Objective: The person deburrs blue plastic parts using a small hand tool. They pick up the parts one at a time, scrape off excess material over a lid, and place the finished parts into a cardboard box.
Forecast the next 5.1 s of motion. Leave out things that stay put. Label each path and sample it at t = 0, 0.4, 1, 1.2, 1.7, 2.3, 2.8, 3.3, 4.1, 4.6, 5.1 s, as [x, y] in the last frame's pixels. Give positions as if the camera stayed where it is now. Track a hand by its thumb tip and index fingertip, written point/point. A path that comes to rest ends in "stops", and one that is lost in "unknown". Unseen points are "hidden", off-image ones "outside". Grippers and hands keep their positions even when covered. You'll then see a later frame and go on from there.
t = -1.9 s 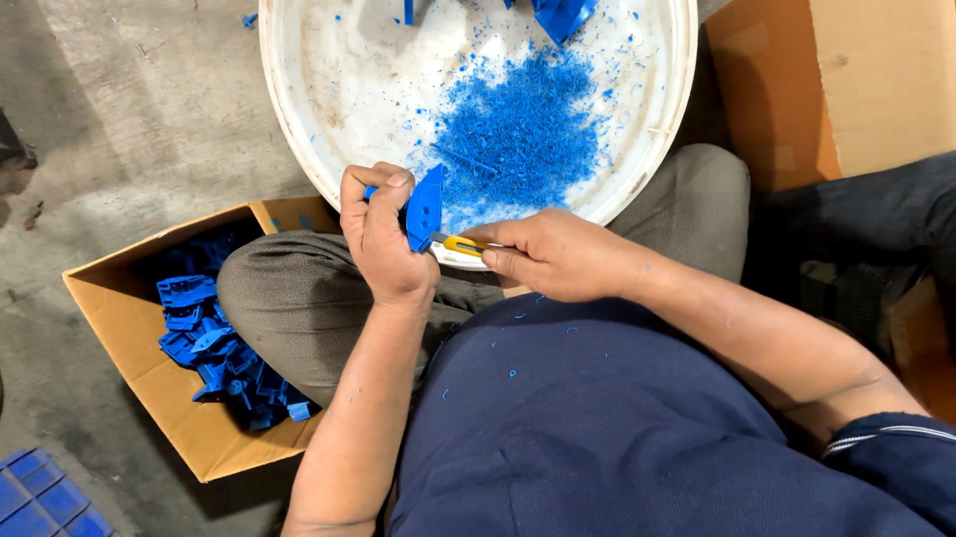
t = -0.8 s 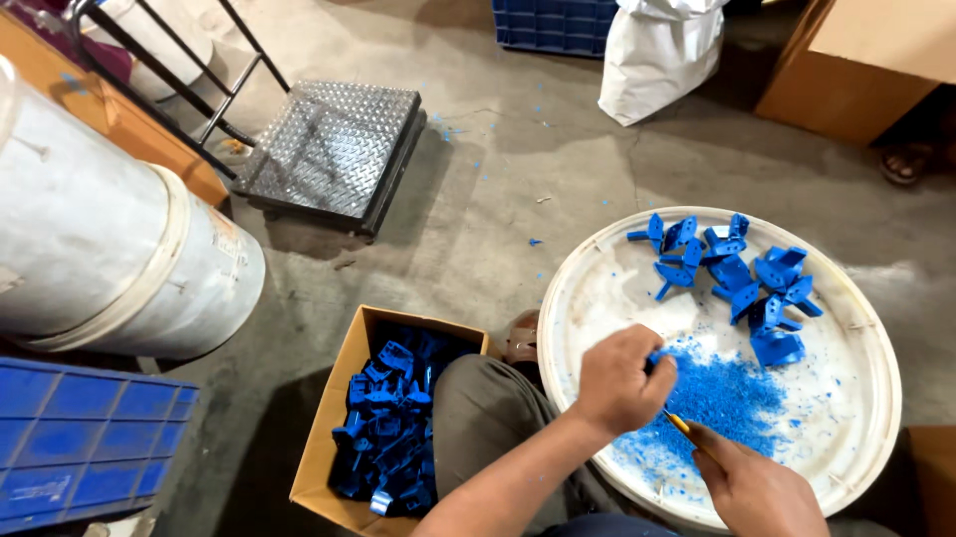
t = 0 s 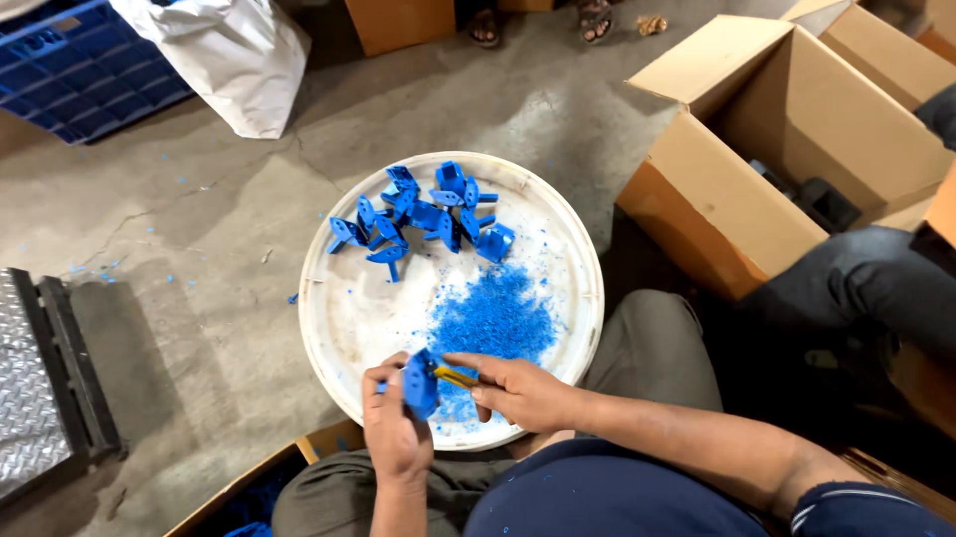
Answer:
yellow utility knife: [459, 379] [472, 371] [474, 388] [472, 389] [470, 382] [460, 382] [480, 380] [478, 391] [489, 341] [497, 391] [496, 411]
blue plastic part: [420, 385] [417, 378] [437, 387] [439, 386] [433, 387] [436, 383] [435, 381] [439, 383] [467, 377] [457, 398] [469, 411]
left hand: [392, 372]/[394, 367] [394, 369]/[392, 376] [417, 373]/[416, 381] [417, 371]/[417, 379] [409, 372]/[409, 378] [412, 367]/[413, 379] [412, 364]/[412, 378] [417, 366]/[419, 377] [498, 390]/[454, 347] [493, 426]/[462, 374] [500, 441]/[479, 389]
right hand: [477, 394]/[450, 359] [488, 395]/[458, 372] [494, 394]/[468, 378] [488, 398]/[463, 383] [492, 393]/[461, 373] [504, 387]/[458, 382] [500, 390]/[480, 369] [498, 393]/[480, 378] [497, 361]/[494, 365] [509, 394]/[493, 380] [505, 415]/[501, 397]

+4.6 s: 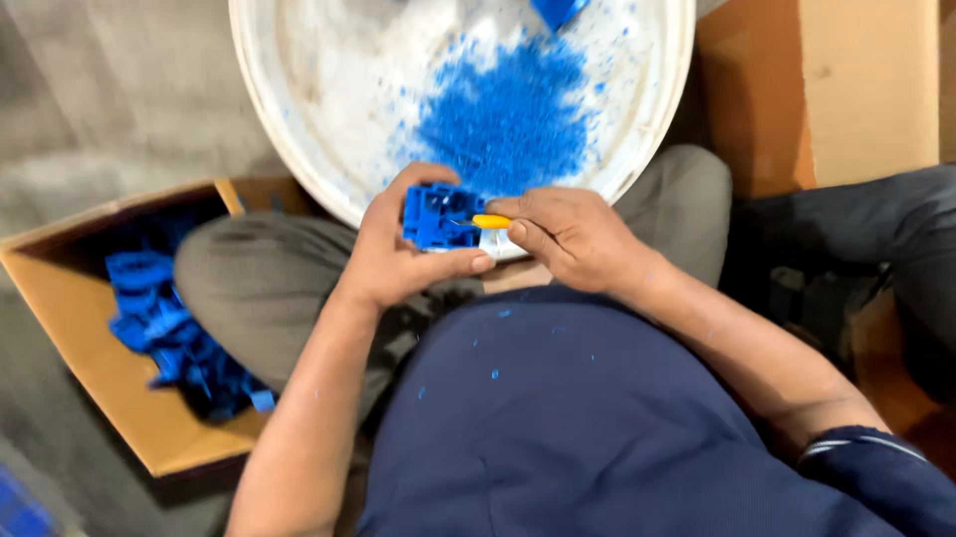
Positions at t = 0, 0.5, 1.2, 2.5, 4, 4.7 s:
yellow utility knife: [493, 222] [485, 245] [491, 246] [488, 224] [505, 245] [504, 238]
blue plastic part: [442, 218] [451, 237] [458, 240] [451, 233] [462, 249] [464, 247]
left hand: [483, 264]/[454, 189] [483, 282]/[469, 214] [505, 268]/[476, 217] [510, 249]/[458, 208] [509, 272]/[474, 223] [509, 265]/[471, 217]
right hand: [509, 230]/[491, 207] [496, 253]/[495, 231] [509, 258]/[500, 230] [505, 238]/[492, 221] [513, 256]/[512, 238] [510, 248]/[512, 234]

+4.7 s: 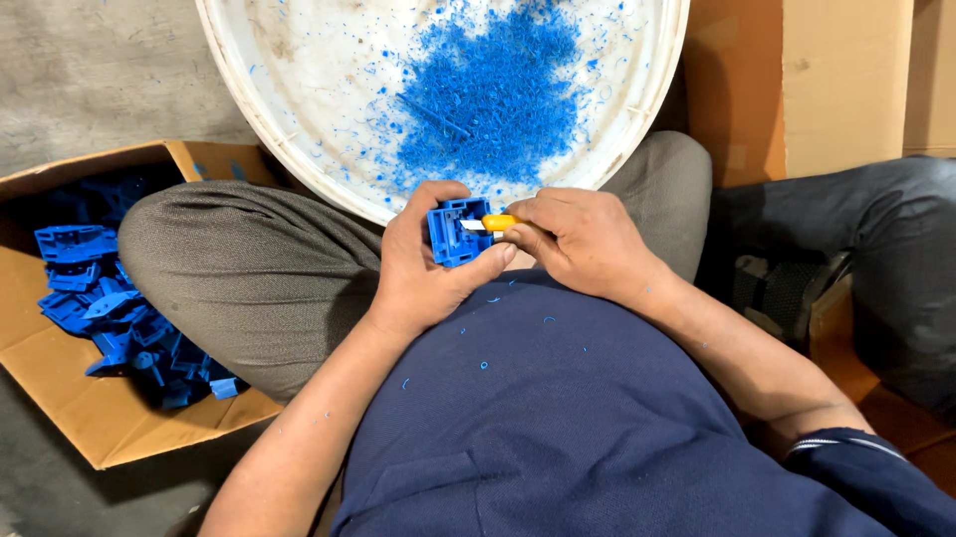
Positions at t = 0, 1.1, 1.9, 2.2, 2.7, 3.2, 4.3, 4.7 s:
right hand: [508, 234]/[509, 219] [512, 230]/[512, 231] [510, 233]/[499, 191] [511, 214]/[511, 223] [504, 224]/[507, 232] [504, 227]/[505, 238] [508, 239]/[509, 210] [511, 239]/[510, 213]

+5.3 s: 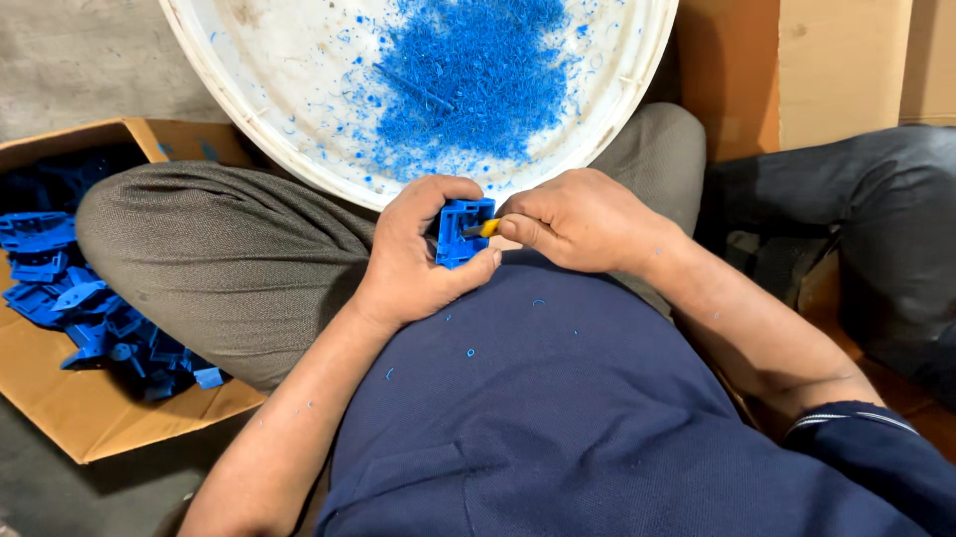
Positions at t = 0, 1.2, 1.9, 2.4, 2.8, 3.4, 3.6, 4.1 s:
left hand: [493, 251]/[473, 199] [496, 267]/[479, 205] [501, 258]/[476, 199] [498, 261]/[474, 198] [500, 260]/[481, 202] [511, 257]/[473, 189] stops
right hand: [505, 225]/[507, 222] [506, 248]/[510, 216] [503, 240]/[505, 212] [512, 229]/[516, 218] [507, 239]/[517, 226] [511, 226]/[513, 209] [511, 224]/[513, 210] [513, 224]/[525, 229]

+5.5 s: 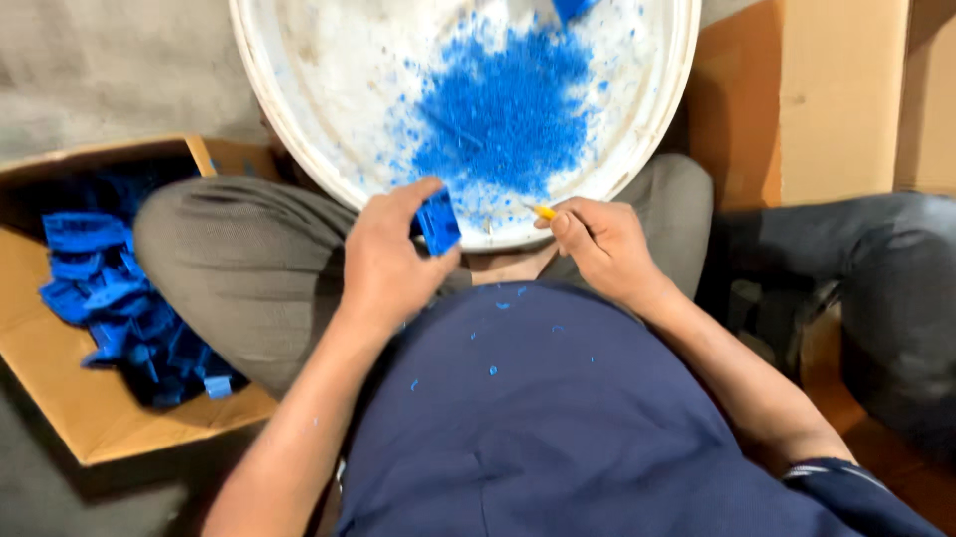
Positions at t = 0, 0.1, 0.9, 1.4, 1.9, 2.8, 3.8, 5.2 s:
yellow utility knife: [545, 213] [565, 213] [525, 166] [517, 162] [514, 150] [507, 230] outside hidden
blue plastic part: [436, 222] [447, 224] [480, 207] [487, 212] [456, 216] [453, 208] hidden hidden
blue plastic part: [574, 7] [574, 7] [574, 7] [574, 7] [574, 7] [574, 7] outside hidden
left hand: [451, 237]/[437, 178] [465, 243]/[443, 180] [508, 236]/[486, 200] [486, 226]/[479, 201] [469, 232]/[447, 187] [458, 222]/[436, 187] unknown
right hand: [550, 220]/[539, 220] [542, 233]/[531, 216] [506, 186]/[497, 177] [503, 187]/[491, 184] [516, 172]/[495, 166] [520, 226]/[528, 221] outside unknown

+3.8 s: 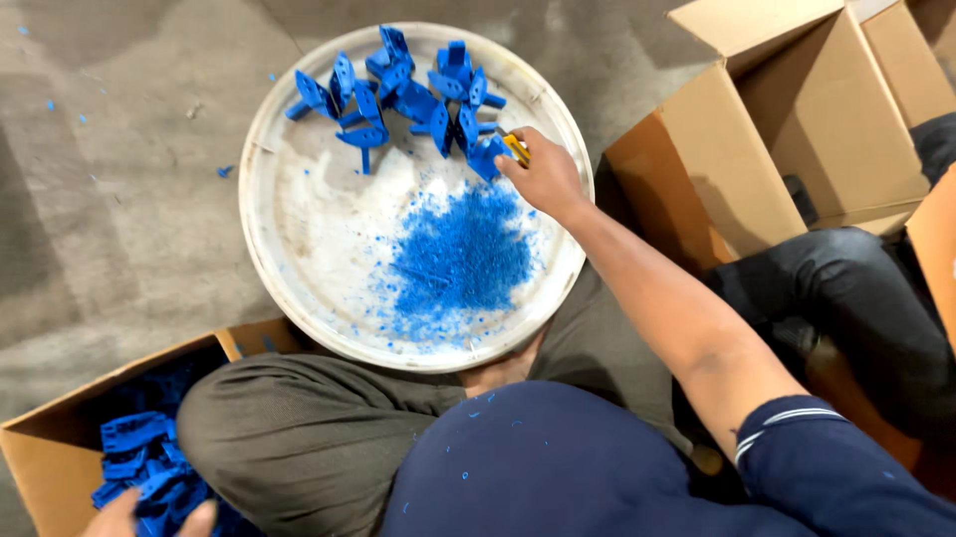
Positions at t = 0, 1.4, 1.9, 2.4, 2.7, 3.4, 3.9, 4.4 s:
yellow utility knife: [515, 146] hidden hidden hidden [461, 318] [433, 315] [450, 328] [451, 326]
blue plastic part: [487, 158] hidden hidden hidden [440, 332] [413, 344] [419, 351] [422, 351]

